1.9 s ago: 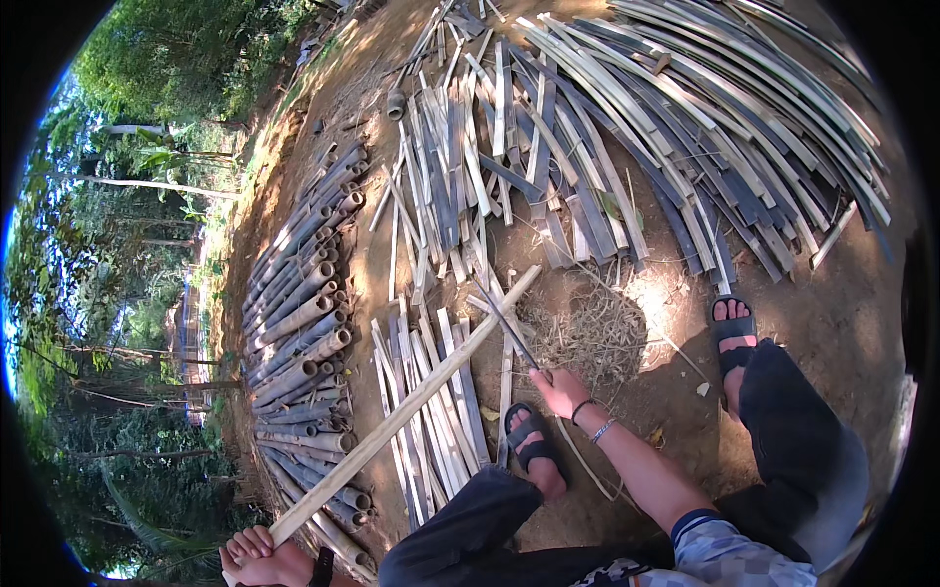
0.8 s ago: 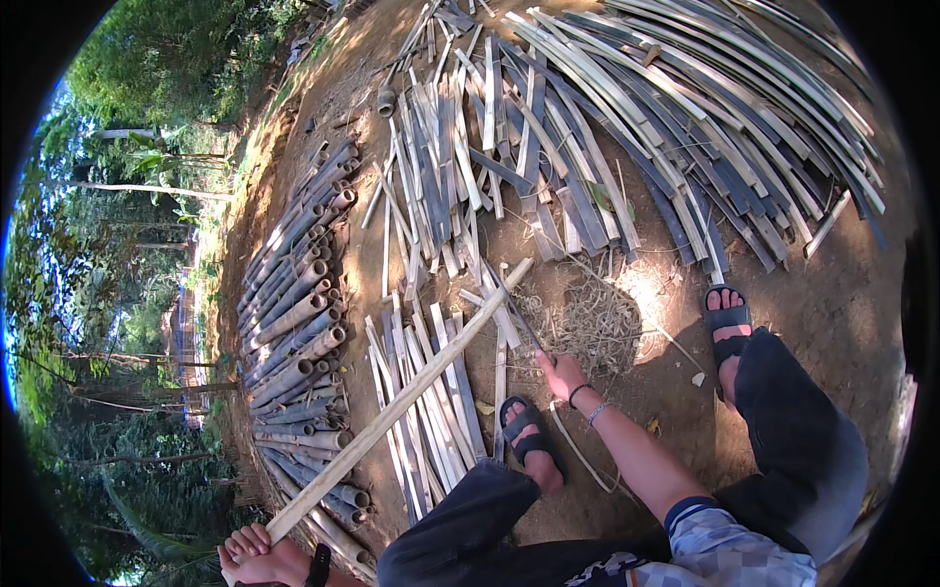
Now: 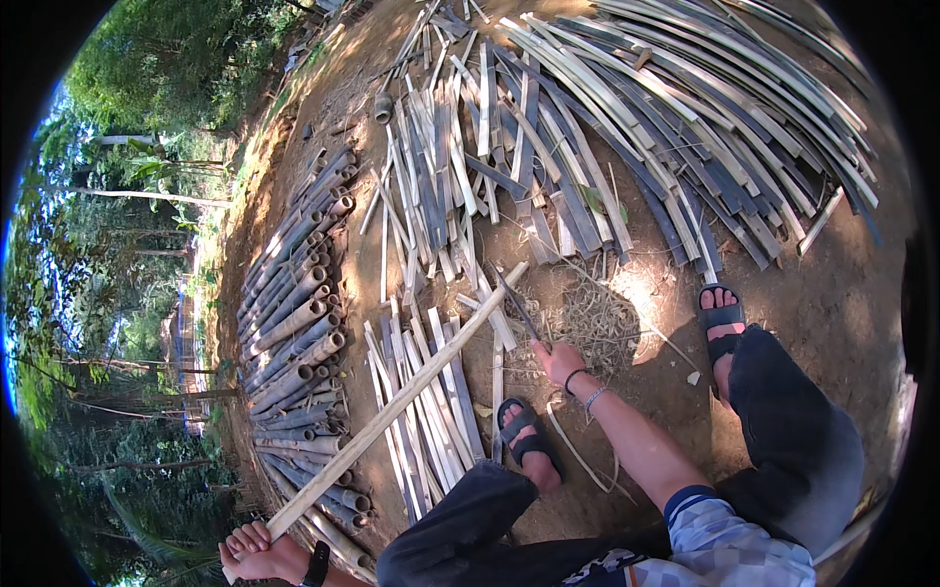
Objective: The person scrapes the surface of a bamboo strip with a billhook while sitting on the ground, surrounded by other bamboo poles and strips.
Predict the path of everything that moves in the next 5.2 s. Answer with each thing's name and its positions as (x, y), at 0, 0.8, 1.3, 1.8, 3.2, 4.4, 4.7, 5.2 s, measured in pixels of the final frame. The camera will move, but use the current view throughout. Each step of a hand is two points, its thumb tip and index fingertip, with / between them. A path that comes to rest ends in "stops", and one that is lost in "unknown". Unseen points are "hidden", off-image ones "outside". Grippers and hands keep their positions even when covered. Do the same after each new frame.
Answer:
long pale bamboo strip: (389, 414) (404, 419) (407, 418) (406, 415) (427, 422) (418, 421) stops
dark metal billhook: (523, 313) (506, 342) (528, 322) (531, 319) (527, 334) (465, 370) (510, 342) (520, 340)
left hand: (216, 543)/(238, 551) (208, 565)/(233, 570) (207, 576)/(236, 566) outside/(238, 564) (223, 579)/(242, 552) (218, 570)/(240, 544) stops
right hand: (532, 344)/(552, 362) (534, 377)/(549, 387) (542, 357)/(559, 380) (544, 353)/(559, 375) (552, 368)/(564, 386) (511, 402)/(525, 404) (533, 385)/(549, 395) (540, 381)/(555, 393)

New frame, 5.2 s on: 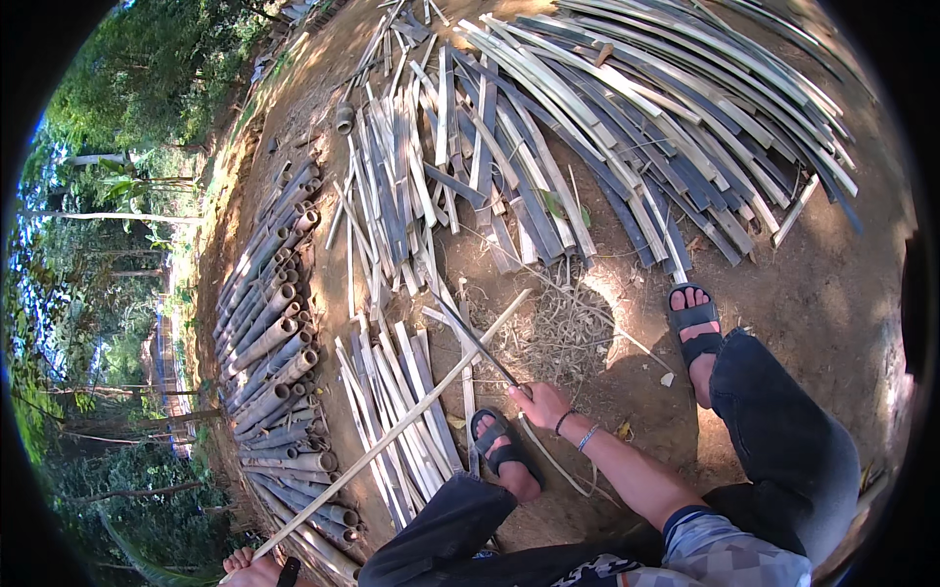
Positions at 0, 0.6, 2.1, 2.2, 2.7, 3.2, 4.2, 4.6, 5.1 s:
dark metal billhook: (486, 352) (442, 376) (432, 392) (449, 380) (477, 354) (506, 329) (526, 325) (521, 319) (518, 328)
right hand: (509, 393)/(526, 403) (479, 417)/(495, 423) (486, 417)/(505, 415) (497, 406)/(516, 404) (515, 386)/(532, 393) (528, 376)/(545, 383) (541, 369)/(555, 380) (535, 358)/(553, 378) (538, 367)/(554, 382)

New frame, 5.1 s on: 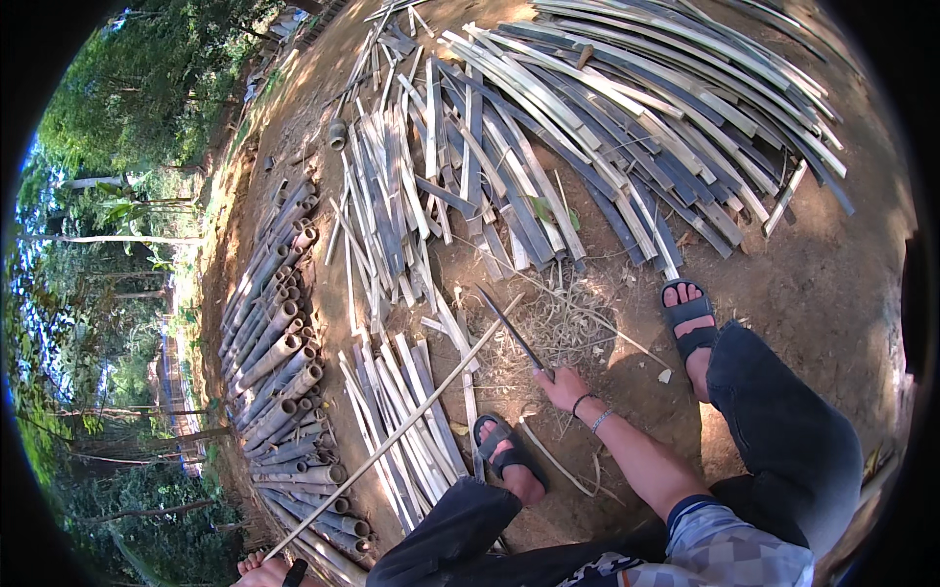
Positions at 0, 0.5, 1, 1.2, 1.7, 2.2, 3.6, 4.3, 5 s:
long pale bamboo strip: (388, 443) (390, 442) (375, 462) (352, 493) outside (324, 580) (385, 512) (385, 500) (383, 501)
dark metal billhook: (514, 333) (507, 340) (460, 364) (428, 402) (374, 498) (399, 461) (426, 442) (463, 403) (488, 383)
left hand: outside/(245, 570) outside/(243, 570) outside/(233, 582) outside outside outside outside outside outside
right hand: (536, 371)/(553, 384) (534, 372)/(556, 387) (483, 406)/(504, 419) (462, 446)/(486, 455) (436, 543)/(459, 524) (466, 507)/(498, 502) (480, 490)/(505, 485) (500, 451)/(523, 450) (513, 431)/(535, 438)

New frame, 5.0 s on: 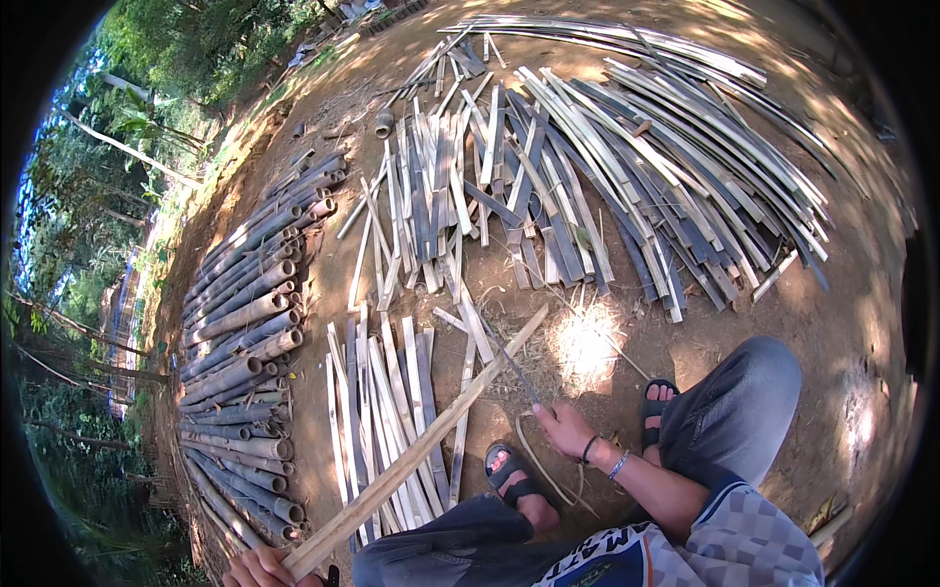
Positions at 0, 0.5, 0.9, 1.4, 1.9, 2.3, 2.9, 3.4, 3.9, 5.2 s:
long pale bamboo strip: (420, 448) (420, 439) (422, 438) (416, 439) (417, 433) (414, 432) (407, 427) stops
dark metal billhook: (514, 367) (491, 374) (508, 359) (503, 372) (522, 358) (517, 352) (480, 375) (510, 354) (485, 370) (503, 360)
left hand: outside outside outside outside outside/(247, 585) (206, 581)/(240, 578) (196, 560)/(232, 560) stops
right hand: (532, 414)/(544, 429) (528, 408)/(541, 427) (530, 406)/(541, 419) (528, 412)/(543, 423) (538, 396)/(549, 413) (534, 388)/(546, 406) (516, 409)/(529, 418) (519, 396)/(532, 411) (516, 402)/(529, 413) (524, 393)/(539, 404)

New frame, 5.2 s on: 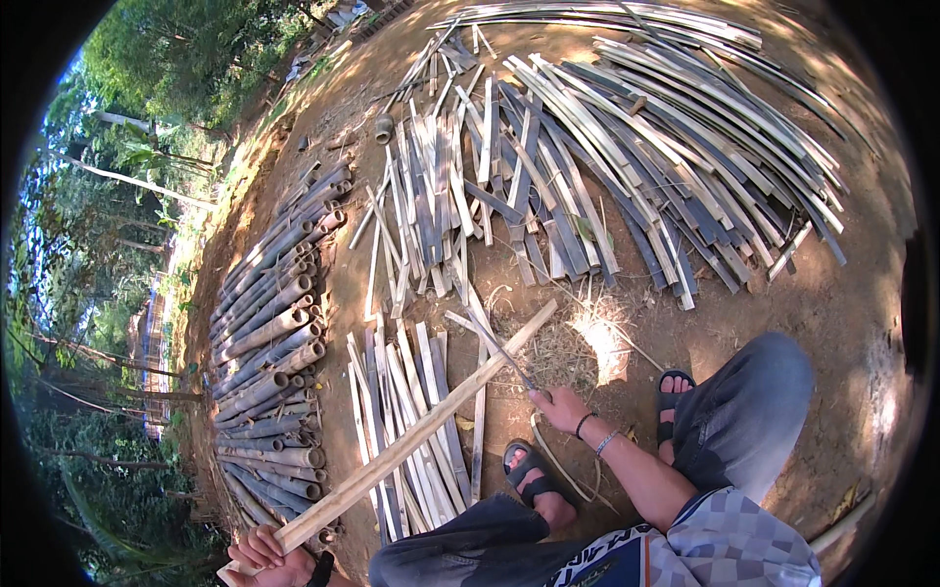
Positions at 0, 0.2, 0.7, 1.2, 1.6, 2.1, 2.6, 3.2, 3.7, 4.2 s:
long pale bamboo strip: (416, 434) (415, 433) (417, 435) (420, 431) (421, 423) (422, 422) (424, 413) (424, 411) (427, 408) (422, 419)
dark metal billhook: (511, 361) (519, 343) (501, 367) (533, 335) (523, 345) (487, 359) (496, 353) (504, 351) (535, 334) (516, 350)
left hand: (223, 570)/(256, 569) (221, 571)/(255, 569) (221, 575)/(256, 574) (218, 572)/(252, 572) (216, 559)/(248, 561) (209, 563)/(241, 565) (199, 555)/(229, 559) (196, 548)/(227, 555) (194, 550)/(226, 556) (191, 561)/(225, 565)
right hand: (533, 393)/(550, 402) (537, 381)/(553, 395) (533, 396)/(547, 404) (547, 375)/(561, 389) (540, 382)/(555, 393) (515, 398)/(532, 410) (521, 395)/(534, 407) (538, 382)/(551, 390) (552, 370)/(562, 387) (545, 379)/(555, 387)

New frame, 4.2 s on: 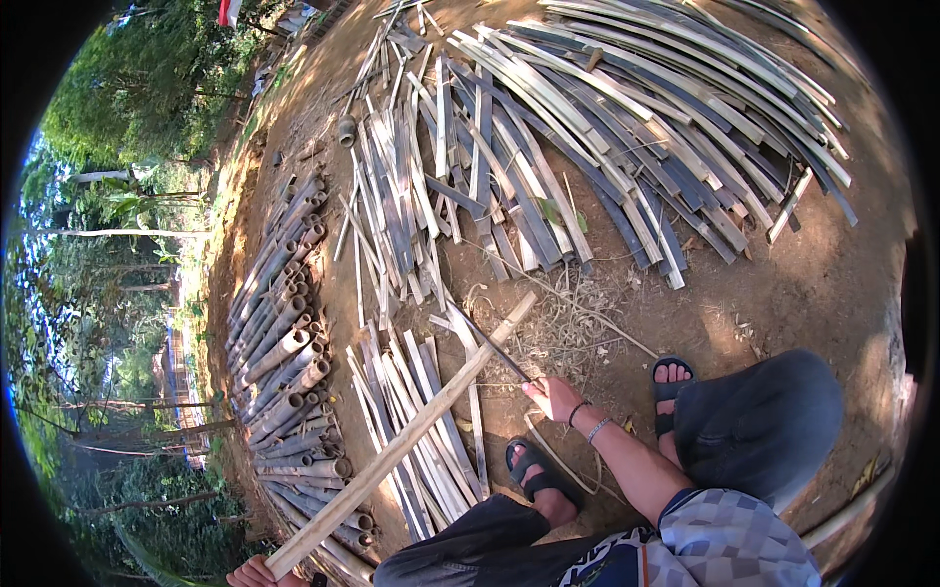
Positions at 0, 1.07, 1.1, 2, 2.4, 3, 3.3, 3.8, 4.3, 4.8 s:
long pale bamboo strip: (404, 442) (410, 432) (408, 438) (411, 438) (403, 448) (394, 460) (392, 463) (378, 486) (358, 501) (339, 528)
dark metal billhook: (499, 352) (516, 344) (521, 346) (511, 349) (531, 325) (538, 326) (543, 320) (527, 345) (554, 310) (551, 325)
left hand: outside outside outside outside outside (238, 583)/(265, 585) outside outside stops
right hand: (530, 380)/(546, 383) (544, 379)/(561, 383) (548, 375)/(564, 382) (545, 377)/(564, 379) (552, 370)/(570, 376) (564, 354)/(579, 370) (558, 360)/(573, 369) (552, 372)/(569, 374) (565, 356)/(578, 371) (570, 352)/(584, 367)

